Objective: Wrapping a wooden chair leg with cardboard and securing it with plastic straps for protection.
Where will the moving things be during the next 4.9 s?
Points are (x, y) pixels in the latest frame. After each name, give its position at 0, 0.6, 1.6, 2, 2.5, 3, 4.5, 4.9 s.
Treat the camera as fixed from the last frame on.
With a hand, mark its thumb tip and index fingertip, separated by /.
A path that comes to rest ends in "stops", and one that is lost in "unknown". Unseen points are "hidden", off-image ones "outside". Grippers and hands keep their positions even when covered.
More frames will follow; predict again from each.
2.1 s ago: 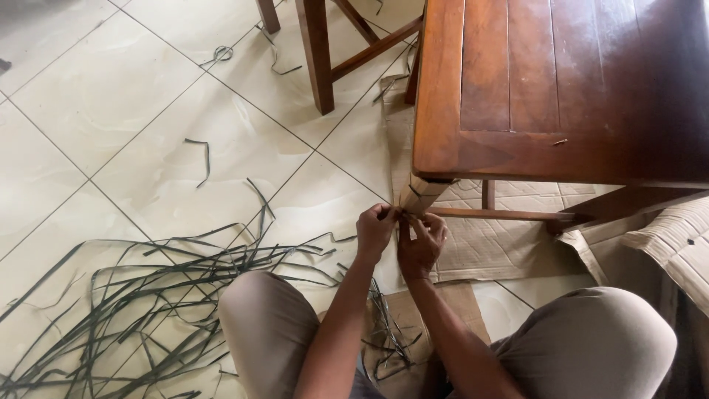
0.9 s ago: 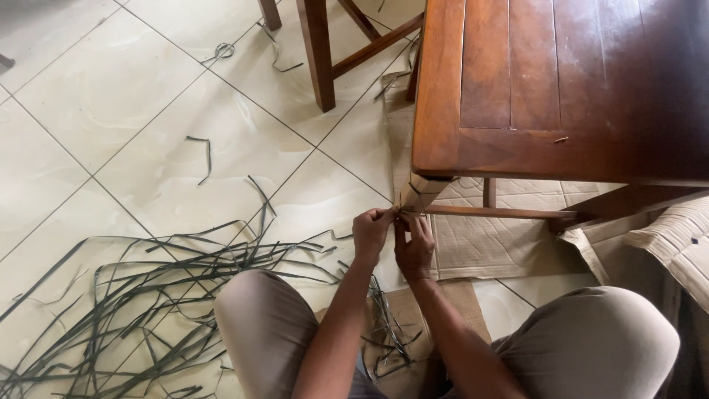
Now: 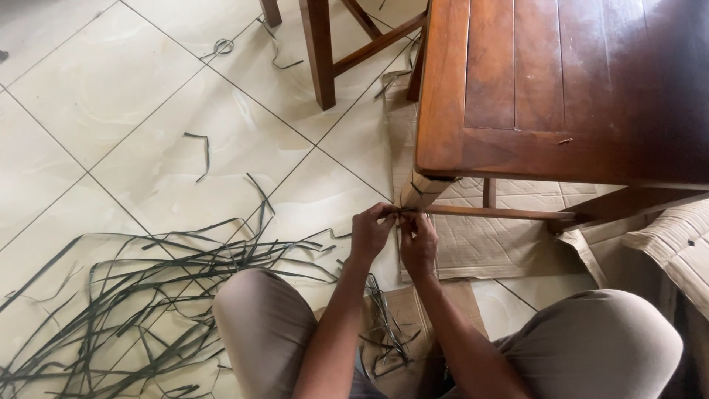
short dark plastic strap: hidden hidden hidden (384, 306) (396, 279) (399, 261) (371, 273) (380, 268)
left hand: (395, 218)/(398, 212) (393, 205)/(395, 200) (399, 215)/(396, 199) (395, 210)/(392, 203) (385, 223)/(384, 220) (394, 239)/(391, 240) (363, 249)/(363, 251) (389, 261)/(383, 266)
right hand: (402, 219)/(403, 218) (407, 223)/(410, 223) (389, 245)/(392, 244) (388, 298)/(389, 297) (396, 263)/(396, 271) (400, 254)/(402, 264) (381, 292)/(383, 290) (386, 272)/(386, 272)

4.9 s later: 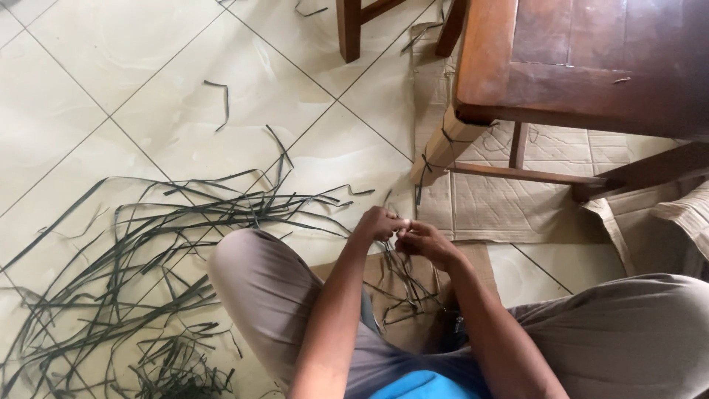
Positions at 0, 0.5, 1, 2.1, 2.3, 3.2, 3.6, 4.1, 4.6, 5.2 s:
short dark plastic strap: (394, 229) (382, 220) (409, 204) (421, 161) (422, 164) (419, 165) (422, 169) (420, 192) stops
left hand: (404, 224)/(397, 229) (383, 203)/(384, 203) (410, 194)/(412, 197) (418, 158)/(417, 142) (415, 140)/(417, 152) (417, 140)/(417, 138) (403, 160)/(403, 160) (412, 190)/(413, 189) (414, 189)/(415, 192) (416, 196)/(417, 193)
right hand: (401, 234)/(402, 233) (398, 265)/(397, 260) (412, 218)/(419, 214) (442, 174)/(442, 170) (434, 176)/(431, 172) (429, 181)/(431, 188) (439, 181)/(440, 180) (429, 194)/(427, 194) (420, 207)/(419, 201) (422, 205)/(423, 202)

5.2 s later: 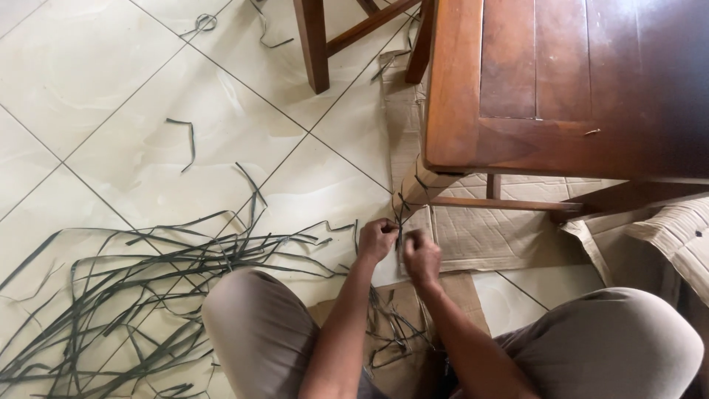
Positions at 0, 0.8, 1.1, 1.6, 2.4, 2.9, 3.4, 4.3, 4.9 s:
short dark plastic strap: (400, 227) (393, 219) (395, 216) (397, 217) (397, 220) (396, 221) (396, 211) (395, 212) (394, 222)
left hand: (397, 232)/(399, 228) (380, 225)/(384, 222) (384, 219)/(387, 216) (390, 210)/(394, 215) (392, 217)/(392, 214) (390, 219)/(389, 219) (387, 203)/(385, 204) (383, 198)/(383, 202) (387, 214)/(388, 216)
right hand: (405, 241)/(406, 238) (399, 222)/(402, 221) (399, 225)/(400, 225) (397, 225)/(399, 221) (397, 228)/(400, 224) (397, 225)/(402, 226) (403, 232)/(407, 225) (402, 236)/(400, 227) (395, 231)/(392, 234)

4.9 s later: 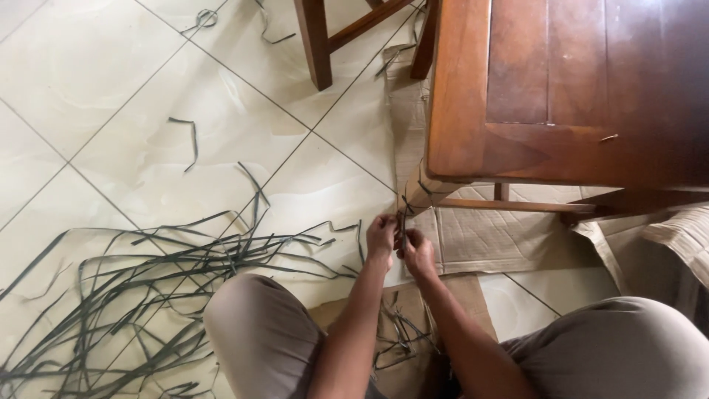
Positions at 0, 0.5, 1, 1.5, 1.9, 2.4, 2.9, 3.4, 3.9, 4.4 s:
short dark plastic strap: (400, 225) (403, 223) (405, 217) (405, 217) (401, 214) stops
right hand: (401, 234)/(397, 237) (408, 227)/(412, 224) (406, 221)/(413, 220) (409, 223)/(409, 224) (405, 220)/(409, 229) (404, 220)/(405, 224) (404, 220)/(403, 222) (403, 229)/(405, 222) (402, 234)/(408, 218) (401, 223)/(410, 221)

